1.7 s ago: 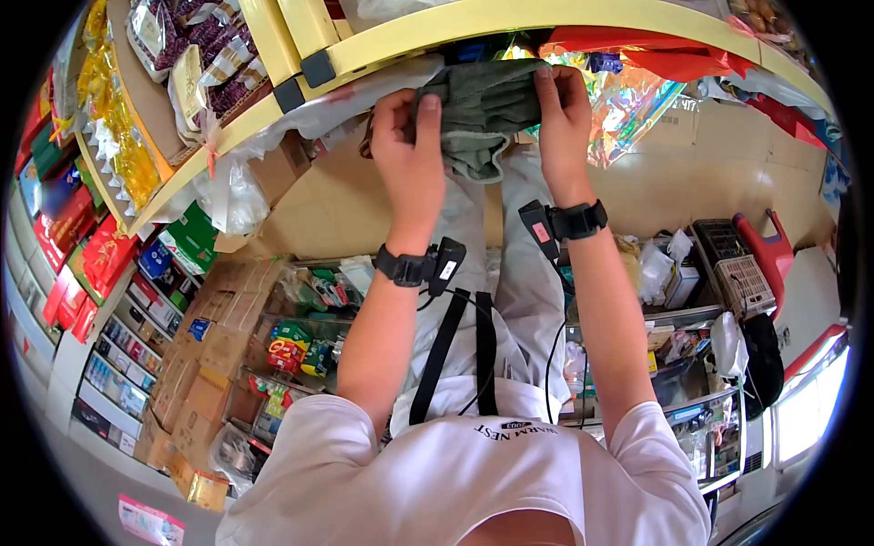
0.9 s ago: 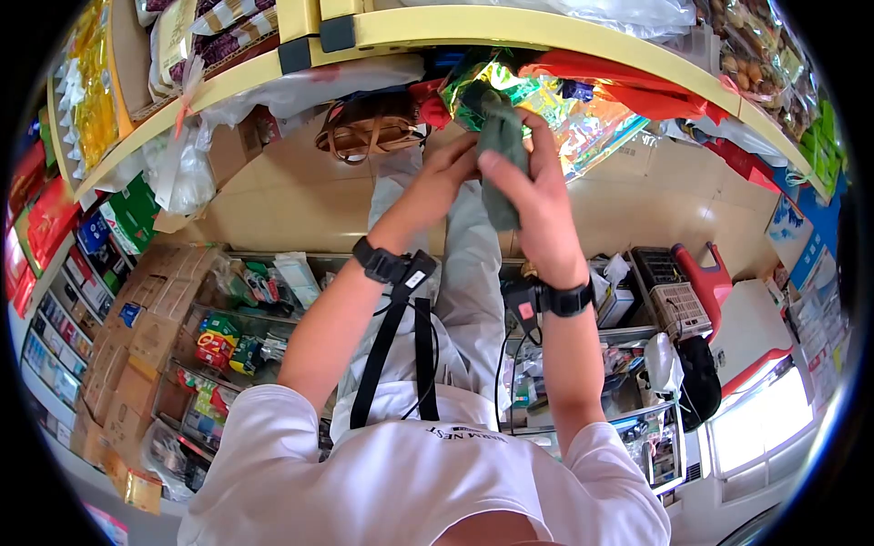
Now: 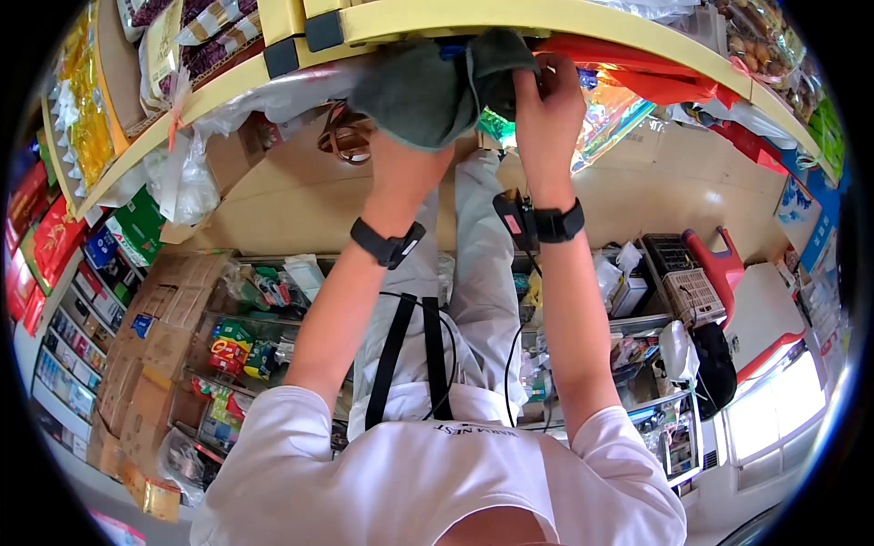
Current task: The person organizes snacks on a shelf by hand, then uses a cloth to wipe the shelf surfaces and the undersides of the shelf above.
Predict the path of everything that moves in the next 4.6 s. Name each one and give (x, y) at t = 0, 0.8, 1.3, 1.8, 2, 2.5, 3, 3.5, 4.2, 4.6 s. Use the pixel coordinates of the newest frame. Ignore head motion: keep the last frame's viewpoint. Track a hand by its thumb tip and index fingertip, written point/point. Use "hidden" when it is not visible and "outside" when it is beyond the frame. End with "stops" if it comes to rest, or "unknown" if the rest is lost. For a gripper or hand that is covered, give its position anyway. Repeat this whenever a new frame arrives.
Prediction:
gray-green cleaning cloth: (440, 90) (419, 79) (425, 68) (422, 63) (426, 62) (438, 87) (457, 58) (455, 53) (455, 48) (435, 47)
left hand: (446, 122)/(447, 88) (472, 90)/(459, 49) (439, 95)/(435, 67) (441, 97)/(432, 65) (456, 97)/(446, 64) (433, 131)/(435, 102) (449, 91)/(419, 64) (461, 79)/(420, 53) (459, 88)/(442, 67) (457, 90)/(433, 70)
right hand: (521, 69)/(532, 60) (470, 62)/(474, 16) (476, 78)/(497, 29) (461, 86)/(482, 34) (467, 86)/(485, 40) (485, 106)/(484, 89) (485, 71)/(490, 64) (493, 70)/(495, 58) (491, 68)/(490, 46) (467, 69)/(465, 47)

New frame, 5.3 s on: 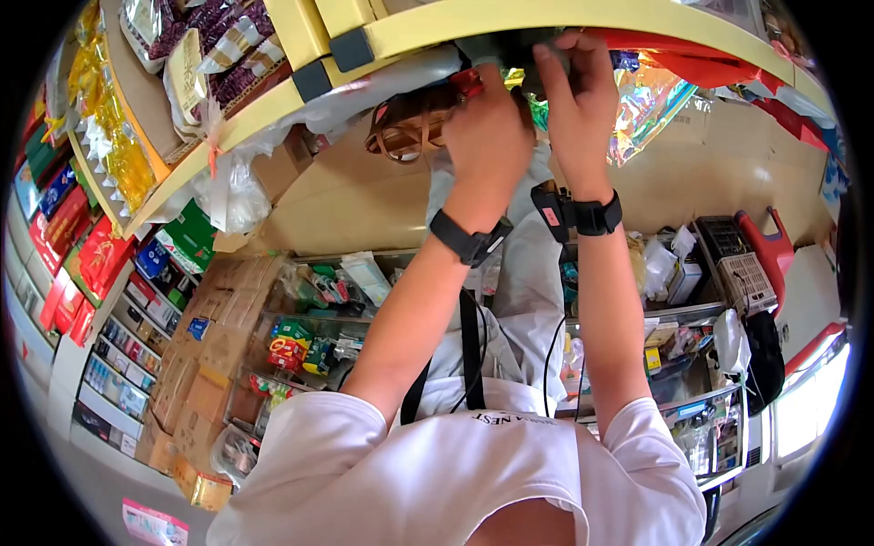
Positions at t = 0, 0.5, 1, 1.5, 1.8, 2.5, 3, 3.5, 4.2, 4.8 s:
gray-green cleaning cloth: (505, 49) (488, 45) (465, 47) (472, 40) (476, 42) (479, 39) (481, 34) (475, 35) (484, 46) (475, 41)
left hand: (512, 94)/(485, 70) (491, 97)/(468, 67) (477, 92)/(461, 85) (481, 91)/(460, 71) (479, 97)/(464, 78) (478, 94)/(464, 79) (471, 95)/(436, 63) (460, 88)/(448, 76) (463, 78)/(448, 37) (447, 68)/(435, 40)
right hand: (549, 39)/(564, 36) (518, 57)/(520, 40) (509, 48)/(515, 33) (502, 29)/(536, 24) (507, 28)/(516, 30) (512, 23)/(511, 15) (503, 16)/(504, 16) (500, 15)/(501, 3) (495, 87)/(512, 33) (509, 69)/(517, 16)

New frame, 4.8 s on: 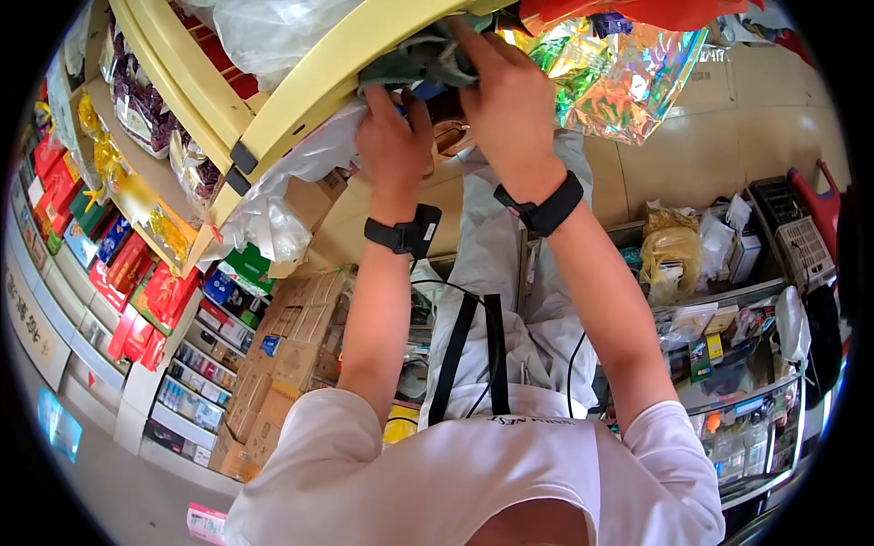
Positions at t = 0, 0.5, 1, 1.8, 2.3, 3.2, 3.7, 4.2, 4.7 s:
gray-green cleaning cloth: (421, 61) (420, 62) (478, 138) (319, 156) (414, 157) (369, 100) (365, 86) (343, 104) (342, 101)
left hand: (411, 94)/(387, 71) (412, 97)/(389, 72) (476, 169)/(473, 139) (339, 158)/(317, 148) (429, 184)/(408, 152) (284, 140)/(227, 89) (333, 149)/(216, 46) (324, 158)/(240, 49) (332, 162)/(276, 52)
right hand: (460, 81)/(442, 24) (473, 80)/(443, 25) (490, 137)/(473, 120) (383, 132)/(387, 106) (453, 107)/(428, 101) (332, 115)/(359, 80) (336, 91)/(363, 74) (298, 115)/(334, 106) (305, 123)/(336, 106)

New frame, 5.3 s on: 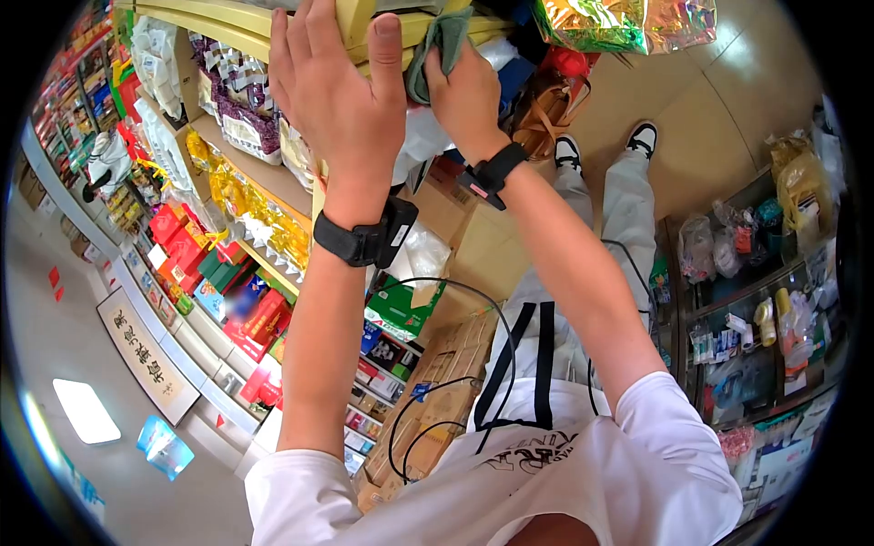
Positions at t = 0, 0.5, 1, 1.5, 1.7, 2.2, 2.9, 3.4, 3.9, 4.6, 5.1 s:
gray-green cleaning cloth: (438, 49) (427, 53) (412, 52) (398, 64) (384, 71) (466, 36) (483, 32) (477, 35) (484, 38) (484, 37) (500, 40)
left hand: (404, 13)/outside (390, 12)/outside (352, 42)/outside (303, 58)/outside (314, 52)/outside (358, 69)/outside (379, 52)/outside (388, 50)/outside (399, 54)/outside (427, 71)/outside (445, 66)/outside
right hand: (414, 52)/(436, 47) (401, 61)/(426, 54) (380, 70)/(400, 53) (365, 80)/(392, 64) (358, 83)/(385, 64) (474, 21)/(471, 22) (481, 21)/(490, 29) (473, 24)/(489, 29) (477, 25)/(494, 27) (476, 23)/(487, 19) (483, 33)/(494, 30)

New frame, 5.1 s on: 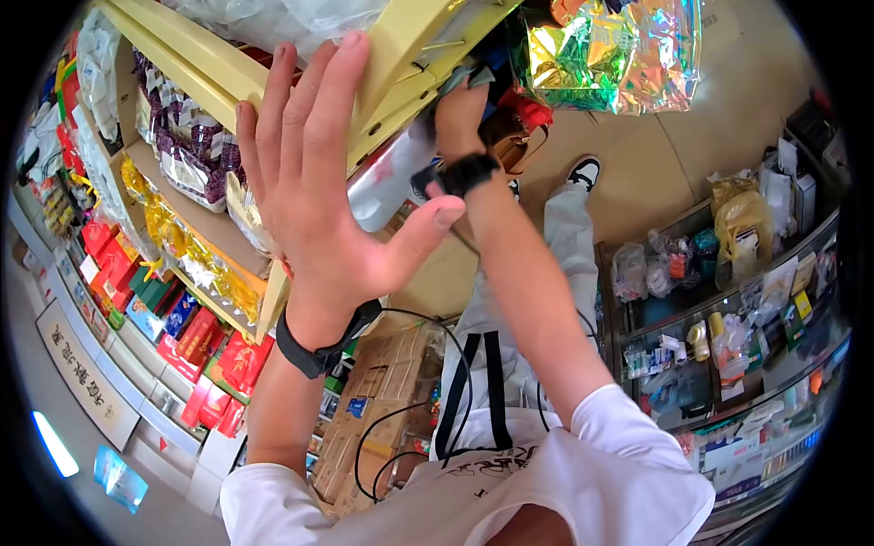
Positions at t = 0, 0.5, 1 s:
gray-green cleaning cloth: (467, 78) (445, 93) (470, 76)
left hand: (469, 195)/(347, 42) (466, 182)/(347, 38) (458, 161)/(352, 35)

